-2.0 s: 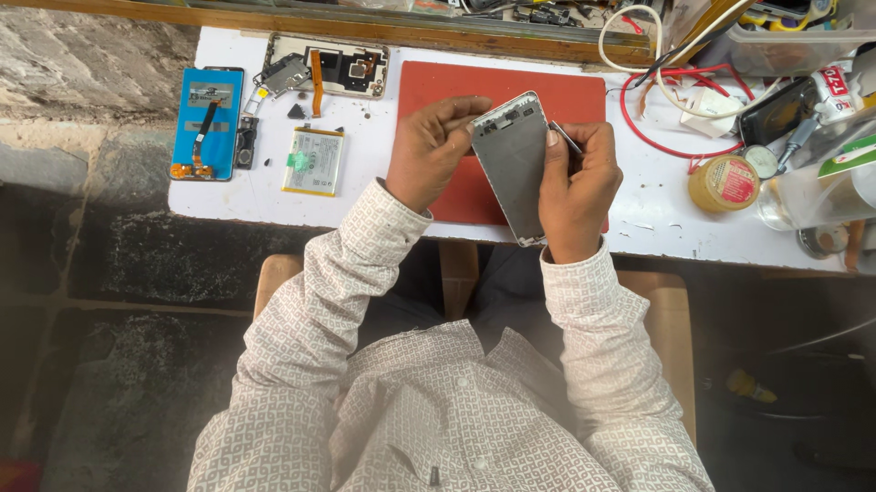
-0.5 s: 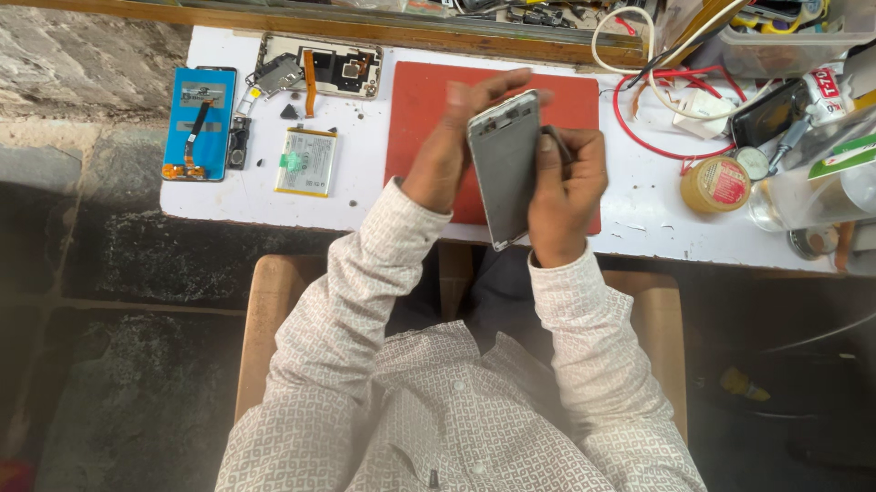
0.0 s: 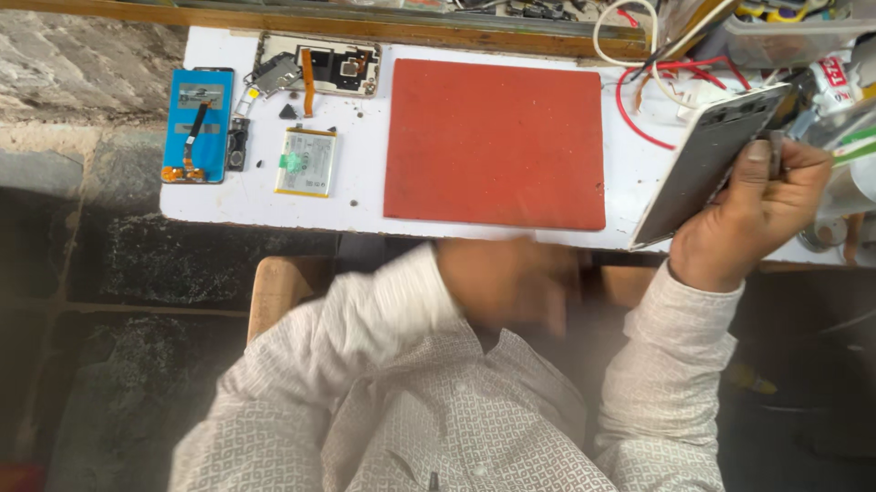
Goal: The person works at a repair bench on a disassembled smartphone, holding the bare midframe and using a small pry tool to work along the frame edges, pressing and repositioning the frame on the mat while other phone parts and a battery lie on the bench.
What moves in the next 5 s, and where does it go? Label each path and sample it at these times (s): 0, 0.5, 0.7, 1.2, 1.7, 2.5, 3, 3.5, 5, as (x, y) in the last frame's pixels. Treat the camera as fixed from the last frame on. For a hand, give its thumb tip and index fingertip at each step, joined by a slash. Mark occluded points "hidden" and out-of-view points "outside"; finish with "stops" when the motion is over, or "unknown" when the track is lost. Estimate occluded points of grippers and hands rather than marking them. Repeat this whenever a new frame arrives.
gray smartphone midframe: (706, 164) (636, 187) (546, 242) (540, 215) (493, 135) (492, 130) (488, 124) (491, 129) (487, 116)
small thin metal pry tool: (776, 153) (710, 174) (628, 230) (579, 158) (542, 103) hidden hidden hidden hidden
left hand: (554, 257)/(563, 178) (533, 307)/(528, 279) (449, 226)/(471, 181) (506, 143)/(596, 118) (431, 71)/(508, 61) (456, 71)/(524, 51) (462, 70)/(521, 57) stops
right hand: (755, 151)/(759, 159) (692, 165)/(705, 173) (609, 227)/(626, 232) (621, 218)/(630, 215) (521, 80)/(525, 68) (509, 88)/(513, 78) (506, 91)/(509, 81) (514, 83)/(516, 75) (501, 89)/(506, 79)

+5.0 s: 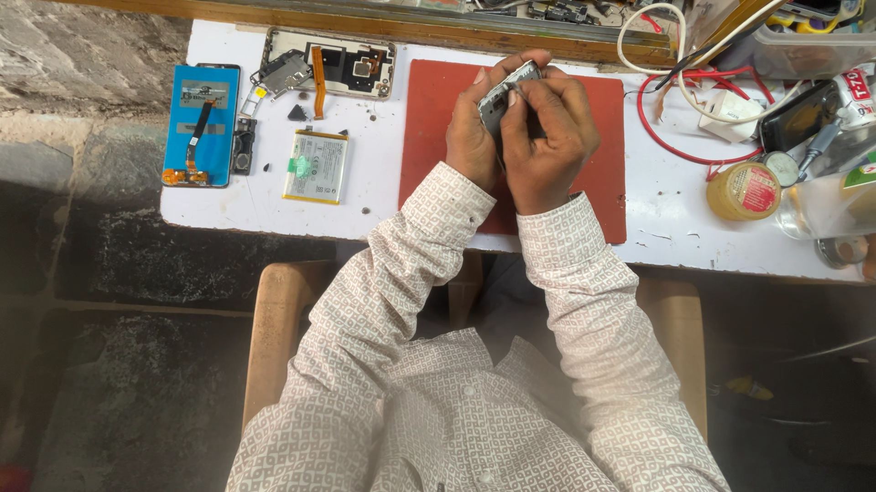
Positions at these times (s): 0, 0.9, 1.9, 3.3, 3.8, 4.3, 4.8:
gray smartphone midframe: (500, 120) (497, 117) (494, 112) (515, 144) (512, 97) stops
right hand: (516, 93)/(522, 82) (515, 97)/(518, 84) (505, 102)/(508, 92) (519, 101)/(515, 84) (494, 114)/(496, 104) (497, 106)/(501, 97) (499, 107)/(505, 97)

